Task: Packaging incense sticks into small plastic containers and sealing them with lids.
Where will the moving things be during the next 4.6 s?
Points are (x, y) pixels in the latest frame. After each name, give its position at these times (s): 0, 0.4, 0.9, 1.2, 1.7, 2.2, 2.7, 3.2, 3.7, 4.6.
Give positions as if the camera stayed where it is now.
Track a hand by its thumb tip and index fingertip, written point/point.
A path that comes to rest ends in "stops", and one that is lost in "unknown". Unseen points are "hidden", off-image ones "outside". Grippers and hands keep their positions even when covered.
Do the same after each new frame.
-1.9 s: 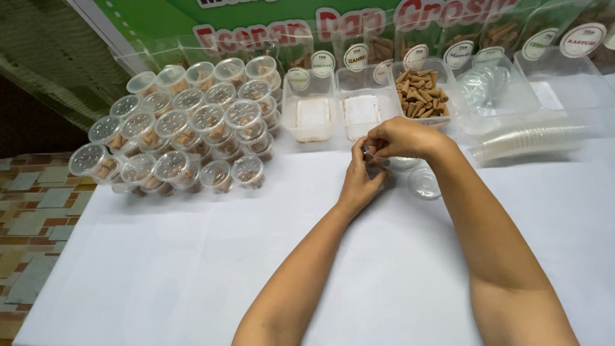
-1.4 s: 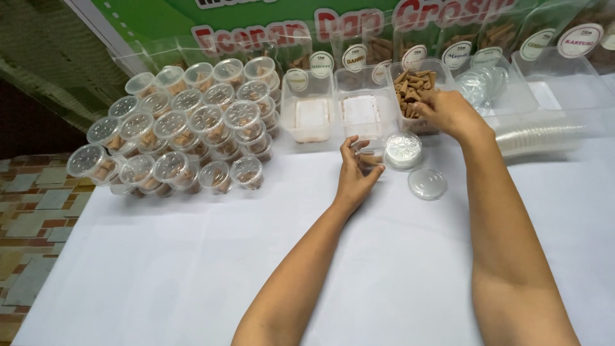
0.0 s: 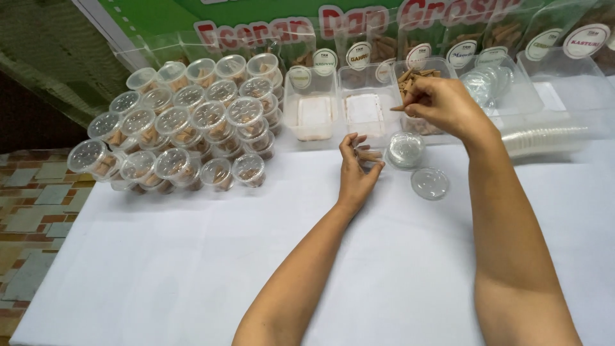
small clear plastic cup: (370, 156) (364, 151) (362, 157) (363, 166) (342, 197) (349, 201) (356, 203) stops
clear round plastic lid: (430, 183) (430, 183) (430, 183) (425, 179) (401, 177) (363, 193) (363, 199) (366, 199) (359, 196) (358, 200)
clear round plastic lid: hidden hidden hidden hidden hidden hidden hidden (375, 200) (404, 187) (408, 194)
brown incense cone: (398, 109) (360, 145) (362, 156) hidden hidden hidden hidden hidden hidden hidden
left hand: (382, 164)/(357, 135) (379, 163)/(353, 135) (376, 166)/(349, 138) (375, 176)/(348, 149) (355, 210)/(329, 182) (362, 219)/(336, 178) (367, 221)/(342, 180) (369, 218)/(352, 190) (367, 217)/(348, 191) (347, 196)/(344, 183)
right hand: (405, 116)/(407, 108) (367, 149)/(366, 145) (417, 172)/(418, 164) (426, 192)/(429, 184) (414, 174)/(416, 154) (374, 189)/(374, 173) (375, 195)/(375, 180) (380, 190)/(384, 179) (416, 174)/(416, 165) (367, 190)/(367, 184)

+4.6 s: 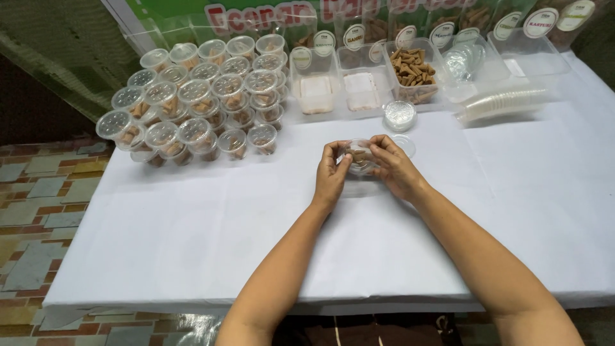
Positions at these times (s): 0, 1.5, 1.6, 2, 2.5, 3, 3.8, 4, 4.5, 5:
clear round plastic lid: (360, 155) (354, 162) (354, 162) (356, 164) (359, 166) (359, 163) (360, 162) (357, 163) (363, 164) (363, 167)
right hand: (369, 144)/(367, 141) (364, 150)/(358, 143) (364, 150)/(357, 143) (364, 150)/(354, 143) (365, 152)/(359, 140) (367, 152)/(366, 142) (367, 152)/(368, 146) (363, 154)/(367, 146) (370, 150)/(371, 148) (365, 152)/(365, 150)

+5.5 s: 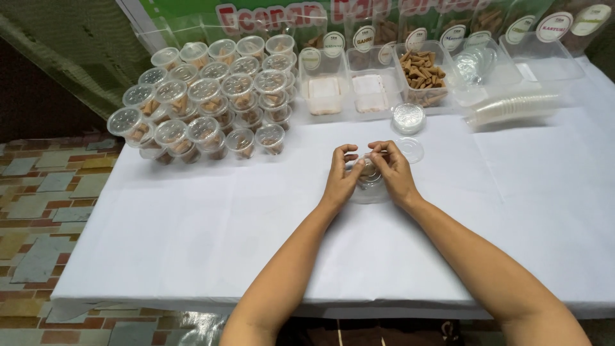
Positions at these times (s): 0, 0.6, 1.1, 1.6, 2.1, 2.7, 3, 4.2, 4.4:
small clear plastic cup: (369, 173) (372, 171) (367, 176) (369, 174) (366, 174) (371, 170) (372, 168) (356, 152) (354, 147)
clear round plastic lid: (369, 170) (372, 168) (367, 173) (369, 172) (366, 171) (371, 167) (372, 164) (355, 147) (354, 144)
left hand: (362, 162)/(355, 150) (363, 162)/(355, 149) (359, 160)/(364, 156) (360, 161)/(360, 153) (358, 161)/(362, 155) (361, 160)/(355, 146) (361, 163)/(363, 153) (342, 148)/(340, 146) (338, 146)/(340, 145)

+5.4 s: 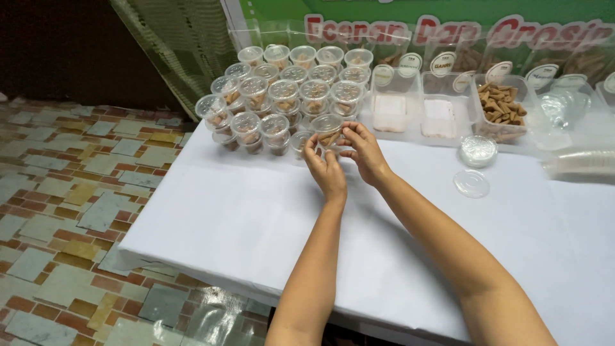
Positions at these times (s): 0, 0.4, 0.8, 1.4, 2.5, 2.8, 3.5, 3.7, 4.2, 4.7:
small clear plastic cup: (328, 132) (295, 117) (247, 114) (242, 116) (248, 112) stops
clear round plastic lid: (327, 124) (294, 109) (245, 106) (240, 109) (246, 106) stops
small clear plastic cup: hidden hidden hidden hidden hidden hidden (560, 168) (550, 164) (445, 150) (445, 154)
left hand: (329, 153)/(317, 135) (300, 144)/(286, 124) (251, 141)/(238, 121) (252, 146)/(237, 126) (385, 173)/(402, 166) (471, 186)/(494, 175) (537, 177)/(566, 149) (532, 177)/(564, 144) (451, 156)/(439, 129) (454, 164)/(446, 137)
right hand: (344, 129)/(340, 124) (312, 115)/(308, 109) (265, 120)/(261, 108) (259, 125)/(251, 110) (534, 151)/(519, 145) (609, 162)/(594, 143) (595, 163)/(590, 152) (597, 162)/(591, 151) (555, 129)/(547, 123) (508, 109)/(504, 106)

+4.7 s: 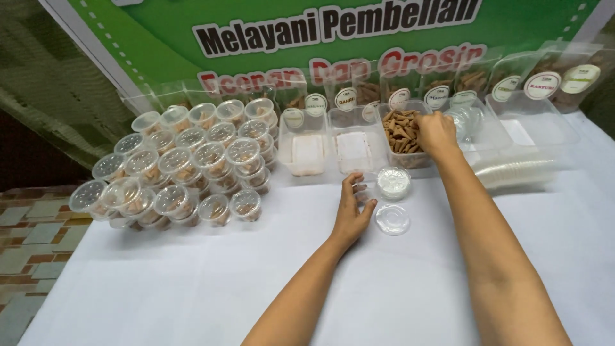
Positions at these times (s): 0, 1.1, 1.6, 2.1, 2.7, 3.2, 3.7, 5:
brown incense cone: hidden hidden hidden hidden hidden (401, 140) (369, 175) (363, 185)
left hand: (374, 200)/(360, 175) (382, 205)/(364, 178) (374, 200)/(344, 173) (376, 206)/(353, 175) (376, 205)/(354, 175) (373, 205)/(351, 173) (374, 202)/(349, 172) (382, 207)/(357, 169)
right hand: (421, 129)/(417, 126) (370, 194)/(370, 194) (386, 139)/(389, 138) (402, 140)/(402, 141) (413, 141)/(404, 130) (403, 139)/(405, 133) (371, 175)/(369, 172) (368, 193)/(368, 190)

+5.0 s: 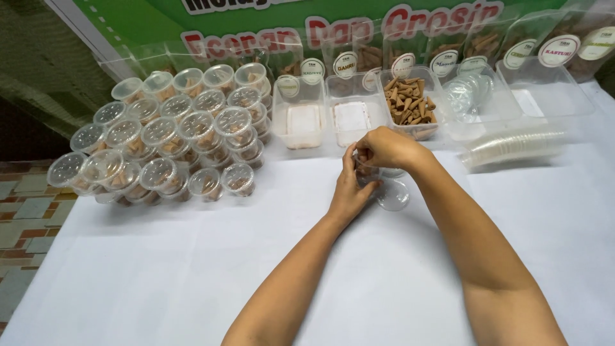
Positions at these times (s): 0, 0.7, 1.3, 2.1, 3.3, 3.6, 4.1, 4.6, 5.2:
brown incense cone: hidden hidden (430, 105) (366, 159) (362, 164) hidden hidden hidden hidden
brown incense cone: hidden hidden hidden hidden hidden hidden (419, 102) (363, 155) (354, 163)
left hand: (381, 181)/(356, 142) (375, 179)/(353, 144) (371, 178)/(350, 144) (372, 177)/(350, 144) (373, 176)/(351, 143) (372, 176)/(351, 142) (373, 177)/(352, 143) (370, 175)/(347, 143) (369, 174)/(346, 142)
right hand: (367, 167)/(367, 164) (425, 108)/(426, 98) (432, 111)/(432, 102) (376, 156)/(371, 152) (409, 98)/(418, 103) (410, 105)/(418, 110) (419, 106)/(418, 105) (361, 151)/(356, 143) (355, 166)/(353, 161)

